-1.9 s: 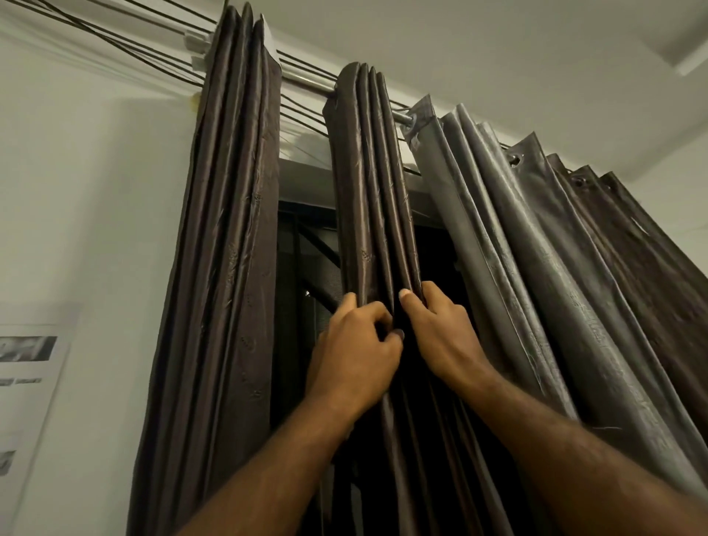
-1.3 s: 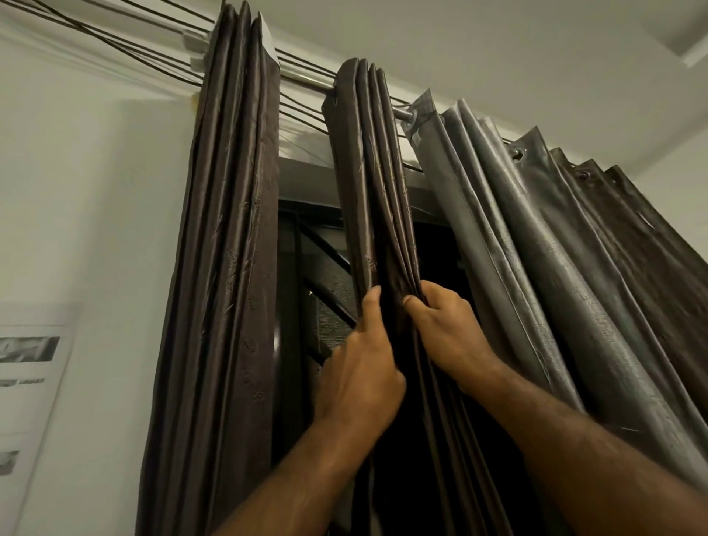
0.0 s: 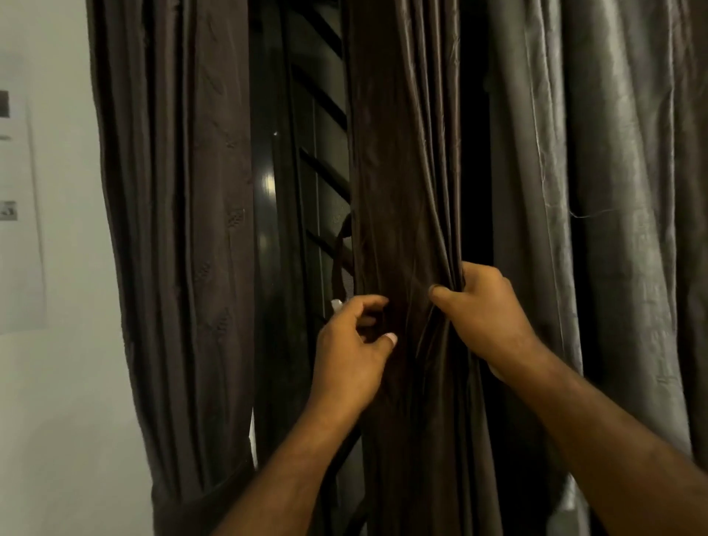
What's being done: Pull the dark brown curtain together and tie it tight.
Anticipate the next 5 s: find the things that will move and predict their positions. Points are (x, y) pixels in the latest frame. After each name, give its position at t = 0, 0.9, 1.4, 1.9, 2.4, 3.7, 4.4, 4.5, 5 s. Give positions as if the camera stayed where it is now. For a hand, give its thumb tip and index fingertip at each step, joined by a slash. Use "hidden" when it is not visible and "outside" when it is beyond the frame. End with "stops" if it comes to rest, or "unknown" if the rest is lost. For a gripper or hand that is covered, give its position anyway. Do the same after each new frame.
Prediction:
dark brown curtain: (412, 260) (423, 238) (387, 222) (367, 250) (355, 256) (385, 196) (380, 185) (375, 188) (383, 197)
brown tieback strap with white tabs: (342, 260) (354, 219) (381, 245) (407, 269) (431, 291) (389, 228) stops
left hand: (396, 332)/(390, 294) (364, 233)/(365, 193) (439, 220)/(402, 236) (360, 221)/(351, 209) (340, 223)/(329, 210) (398, 233)/(384, 193) (385, 228)/(384, 206) stops
right hand: (429, 282)/(422, 279) (451, 290)/(435, 256) (374, 297)/(375, 237) (402, 219)/(375, 231) (408, 256)/(394, 266) (404, 210)/(385, 214) (440, 225)/(436, 210) (446, 215)/(425, 195) (410, 223)/(404, 224)

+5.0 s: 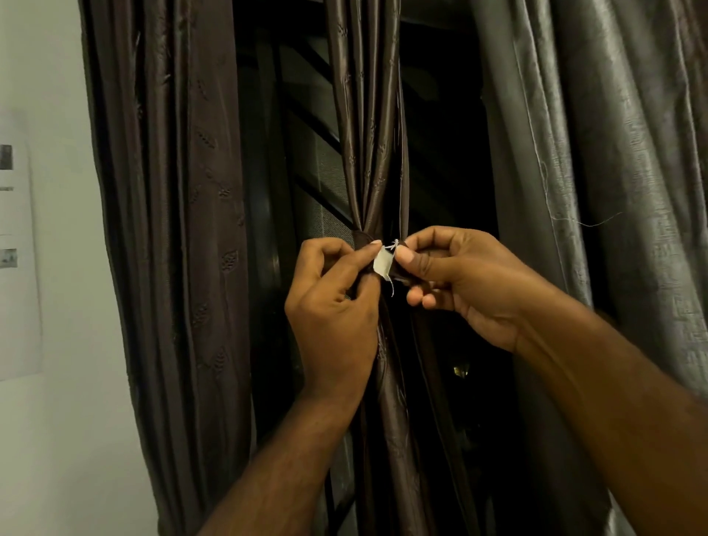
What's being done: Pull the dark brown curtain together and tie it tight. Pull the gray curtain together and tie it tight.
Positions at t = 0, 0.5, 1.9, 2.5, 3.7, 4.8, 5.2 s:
dark brown curtain: (372, 227) (372, 227) (415, 204) (371, 92) stops
gray curtain: (603, 221) (603, 221) (603, 221) (603, 221) (602, 185) (519, 115) (543, 116)
brown tieback strap with white tabs: (378, 256) (375, 253) (420, 251) stops
left hand: (368, 263)/(367, 241) (368, 266)/(373, 243) (424, 269)/(425, 246) (627, 147)/(617, 126) (604, 214)/(613, 160) (467, 165)/(466, 110) (478, 166)/(491, 121)
right hand: (397, 254)/(392, 254) (379, 258)/(378, 269) (475, 234)/(465, 232) outside/(703, 153) (661, 196)/(685, 184) (518, 123)/(511, 134) (572, 137)/(568, 118)

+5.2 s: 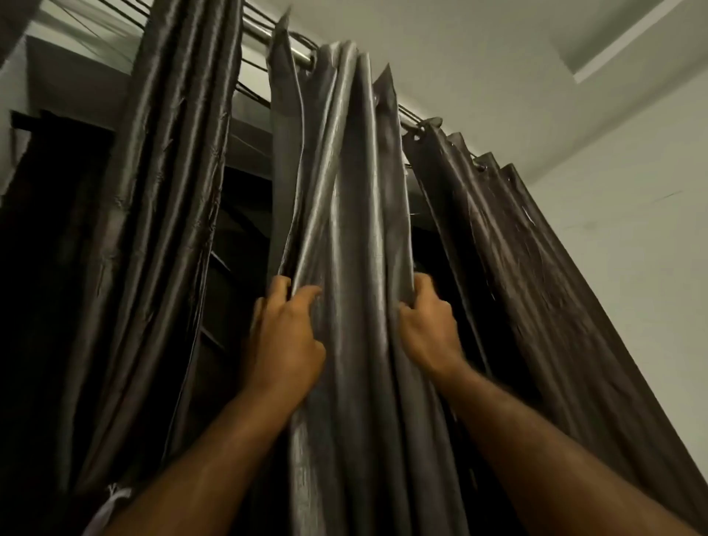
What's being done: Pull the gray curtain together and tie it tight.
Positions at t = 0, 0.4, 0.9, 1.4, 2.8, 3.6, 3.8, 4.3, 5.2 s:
gray curtain: (348, 287) (379, 271) (391, 270) (375, 276) (353, 266) (367, 270) (363, 270) (411, 248) (388, 284)
left hand: (303, 330)/(317, 281) (416, 307)/(387, 313) (424, 314)/(417, 309) (354, 320)/(341, 257) (347, 304)/(339, 260) (339, 287)/(318, 221) (331, 288)/(313, 219) (423, 276)/(414, 225) (379, 294)/(381, 260)
right hand: (402, 303)/(397, 284) (423, 302)/(407, 292) (406, 280)/(398, 312) (404, 297)/(408, 312) (379, 288)/(383, 220) (382, 289)/(389, 312) (390, 290)/(392, 314) (422, 295)/(411, 296) (386, 305)/(387, 292)

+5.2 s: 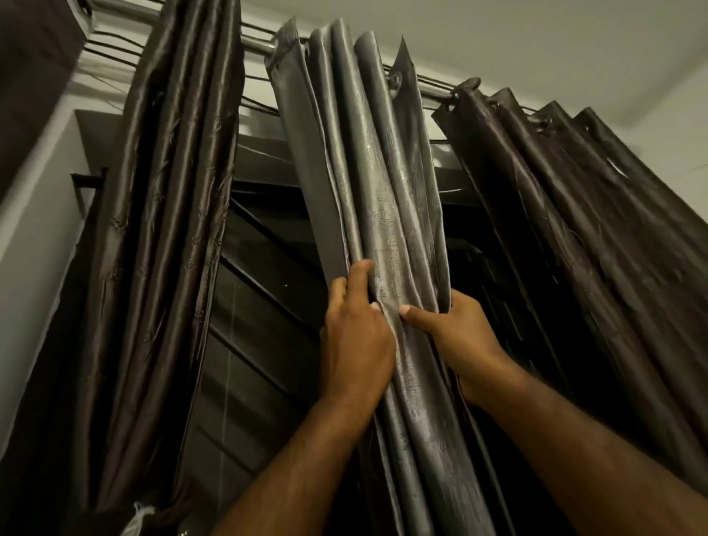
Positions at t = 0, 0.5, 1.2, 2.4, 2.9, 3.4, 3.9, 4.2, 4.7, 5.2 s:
gray curtain: (393, 282) (394, 288) (410, 369) outside outside outside outside outside outside outside
left hand: (386, 294)/(382, 255) (396, 288)/(389, 287) (408, 377)/(397, 359) outside outside outside outside outside outside outside
right hand: (401, 305)/(403, 289) (409, 290)/(398, 287) (431, 396)/(409, 374) outside outside outside outside outside outside outside

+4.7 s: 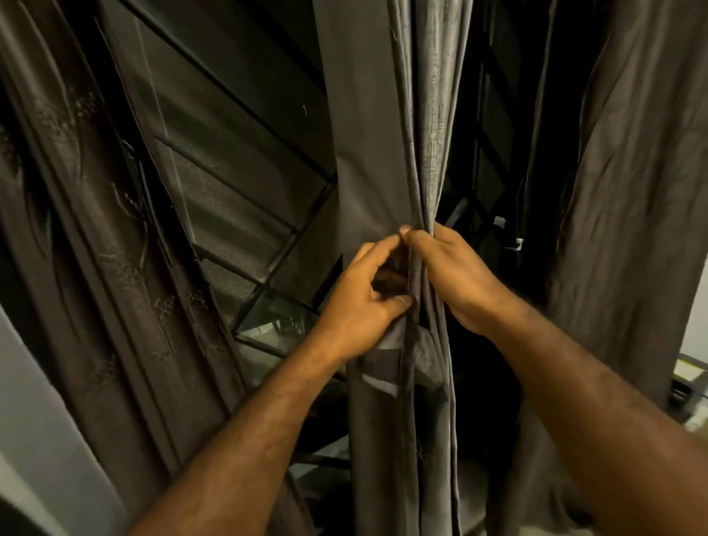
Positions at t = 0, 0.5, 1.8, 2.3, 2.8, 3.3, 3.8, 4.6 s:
gray curtain: (398, 254) (399, 260) (389, 266) (381, 266) (366, 267) (406, 263) (384, 271) (365, 268)
gray tieback strap: (407, 359) (389, 353) (389, 369) (397, 366) (406, 376) (421, 340) (398, 345) (360, 357)
left hand: (409, 295)/(409, 238) (405, 324)/(397, 284) (401, 264)/(394, 260) (395, 263)/(382, 228) (384, 260)/(376, 234) (426, 275)/(403, 284) (428, 346)/(397, 292) (340, 323)/(337, 321)
right hand: (397, 227)/(383, 242) (405, 269)/(394, 247) (385, 378)/(383, 364) (396, 402)/(409, 391) (412, 404)/(448, 418) (440, 291)/(438, 287) (383, 294)/(374, 296) (376, 296)/(358, 304)

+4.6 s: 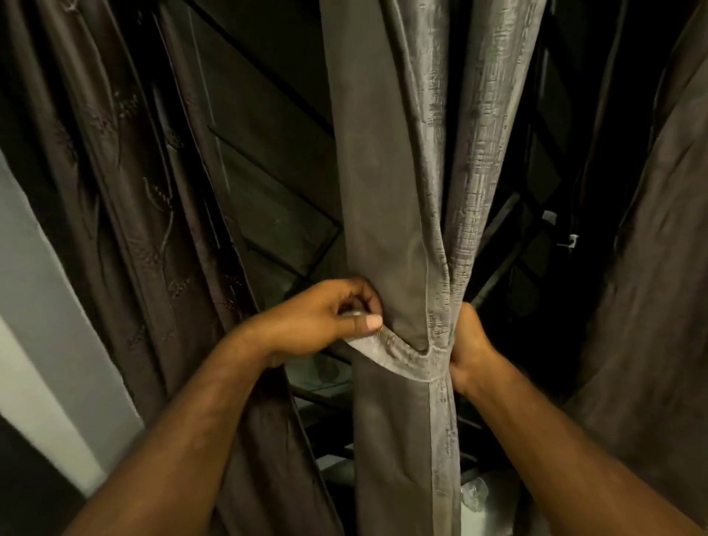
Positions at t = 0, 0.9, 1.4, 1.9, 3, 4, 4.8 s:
gray curtain: (409, 265) (426, 246) (447, 248) (415, 246) (400, 252) (393, 259) (393, 257)
gray tieback strap: (409, 360) (424, 366) (450, 362) (439, 351) (430, 321) (419, 325) (422, 336)
left hand: (382, 322)/(379, 319) (381, 298)/(386, 283) (429, 282)/(453, 287) (436, 306)/(423, 276) (433, 290)/(395, 272) (423, 293)/(394, 274) (433, 298)/(406, 277)
right hand: (418, 295)/(401, 303) (420, 306)/(403, 297) (440, 304)/(424, 295) (425, 319)/(409, 289) (421, 315)/(421, 302) (429, 298)/(423, 282) (442, 331)/(423, 307)

